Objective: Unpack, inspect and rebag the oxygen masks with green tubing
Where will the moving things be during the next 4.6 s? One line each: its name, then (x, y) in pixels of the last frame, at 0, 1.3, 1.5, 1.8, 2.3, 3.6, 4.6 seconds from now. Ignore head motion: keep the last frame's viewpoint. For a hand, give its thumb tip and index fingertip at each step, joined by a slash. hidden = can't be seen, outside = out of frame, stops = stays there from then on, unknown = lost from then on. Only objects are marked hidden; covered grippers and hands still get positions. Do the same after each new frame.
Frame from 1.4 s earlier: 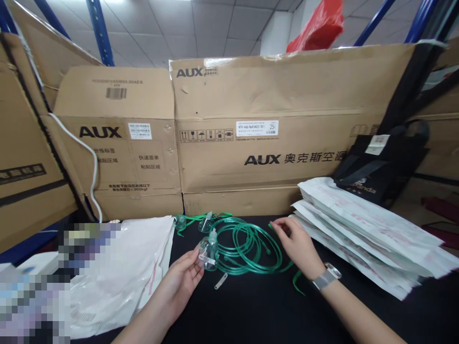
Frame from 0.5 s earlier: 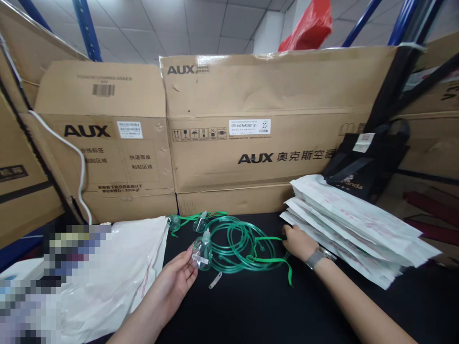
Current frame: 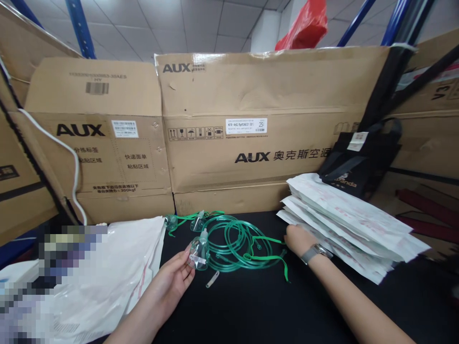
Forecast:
clear green oxygen mask: (199, 252) (209, 256) (214, 260) (215, 269) (221, 271) (222, 275) (222, 278)
green elastic strap: (271, 257) (244, 260) (243, 268) (278, 265) (277, 268) (272, 267) (272, 267)
left hand: (190, 253)/(193, 245) (203, 255)/(204, 255) (208, 260)/(208, 260) (213, 268)/(214, 265) (220, 280)/(221, 277) (222, 286)/(223, 285) (216, 285)/(223, 282)
right hand: (286, 235)/(288, 234) (238, 252)/(232, 250) (233, 261)/(232, 263) (228, 265)/(225, 266) (226, 271)/(230, 279) (229, 279)/(229, 288) (230, 282)/(231, 292)

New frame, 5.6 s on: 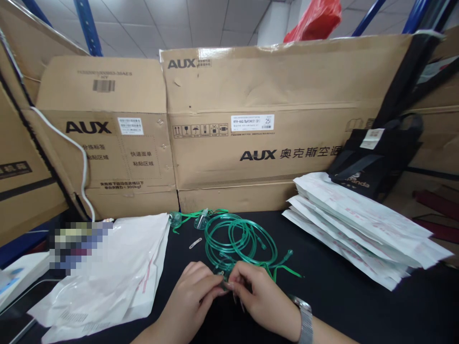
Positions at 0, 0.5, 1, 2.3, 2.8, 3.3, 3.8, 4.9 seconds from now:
clear green oxygen mask: (224, 280) (225, 285) (227, 284) (225, 286) (241, 286) (219, 265) (202, 249) (212, 262)
green elastic strap: (278, 269) (278, 269) (278, 268) (280, 270) (276, 307) (291, 288) (228, 296) (233, 291)
left hand: (220, 287)/(226, 285) (220, 291)/(229, 293) (219, 288)/(231, 287) (218, 293)/(217, 280) (231, 297)/(225, 289) (241, 313)/(239, 309) (196, 243)/(199, 243) (202, 250)/(206, 252)
right hand: (230, 280)/(232, 290) (239, 288)/(235, 296) (239, 285)/(235, 294) (224, 285)/(226, 288) (239, 256)/(244, 267) (222, 292)/(220, 300) (227, 271)/(227, 268) (225, 275)/(230, 279)

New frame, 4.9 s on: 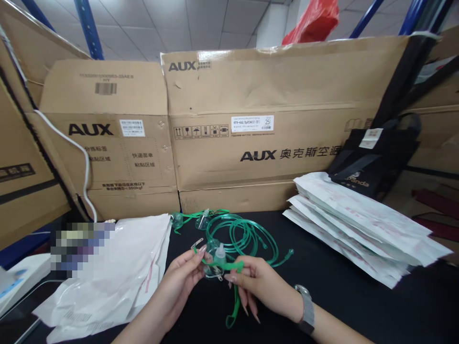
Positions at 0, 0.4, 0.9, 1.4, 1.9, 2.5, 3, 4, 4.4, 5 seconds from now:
clear green oxygen mask: (214, 262) (200, 247) (194, 248) (191, 249) (211, 256) (231, 285) (222, 284) (215, 277) (224, 298) (222, 305)
green elastic strap: (235, 290) (226, 242) (234, 244) (237, 246) (229, 328) (232, 323) (242, 321) (239, 317) (257, 308) (225, 329)
left hand: (204, 249)/(208, 252) (190, 246)/(193, 238) (185, 246)/(187, 238) (182, 247)/(184, 241) (201, 251)/(205, 246) (206, 248)/(228, 278) (218, 263)/(223, 273) (212, 255)/(215, 272) (223, 269)/(228, 291) (223, 275)/(228, 289)
right hand: (227, 274)/(232, 278) (263, 227)/(254, 219) (289, 217)/(285, 209) (292, 216)/(295, 212) (244, 250)/(234, 251) (239, 269)/(248, 277) (243, 245)/(244, 230) (236, 260)/(243, 263) (234, 267)/(238, 272) (233, 277)/(230, 281)

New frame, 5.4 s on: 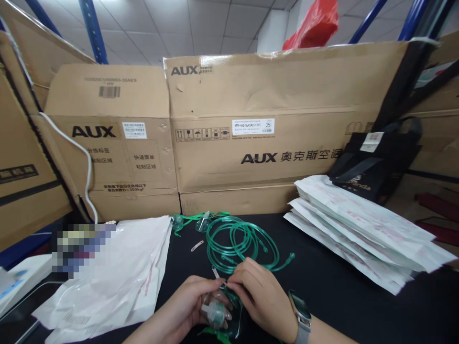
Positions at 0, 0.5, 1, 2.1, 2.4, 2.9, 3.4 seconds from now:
clear green oxygen mask: (221, 310) (221, 311) (219, 311) (224, 313) (224, 323) (224, 328) (224, 327)
green elastic strap: (222, 334) (220, 335) (211, 337) (247, 311) (243, 318) (239, 322) (240, 323)
left hand: (224, 278)/(229, 292) (224, 275)/(228, 294) (223, 276)/(224, 293) (227, 274)/(228, 304) (233, 288)/(231, 316) (234, 296)/(229, 322) (234, 296)/(226, 320)
right hand: (232, 283)/(229, 286) (234, 284)/(230, 288) (234, 292)/(228, 291) (229, 268)/(237, 288) (226, 287)/(238, 296) (226, 282)/(237, 296) (223, 281)/(234, 294)

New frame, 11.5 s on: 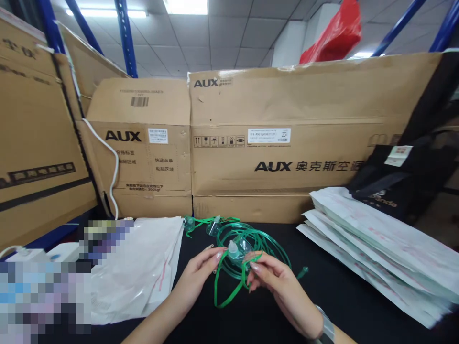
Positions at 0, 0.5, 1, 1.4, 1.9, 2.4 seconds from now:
clear green oxygen mask: (237, 255) (238, 273) (222, 262) (218, 260) stops
green elastic strap: (229, 296) (232, 309) (224, 306) (223, 302) (221, 302) (219, 302)
metal nose clip strip: (215, 269) (212, 272) (209, 274) (204, 273) stops
left hand: (220, 254)/(226, 250) (234, 281)/(233, 275) (217, 258)/(221, 256) (215, 253)/(217, 251) stops
right hand: (253, 264)/(248, 264) (252, 269)/(250, 279) (259, 249)/(253, 249) (262, 248)/(260, 249) (253, 282)/(257, 268) (266, 250)/(267, 253)

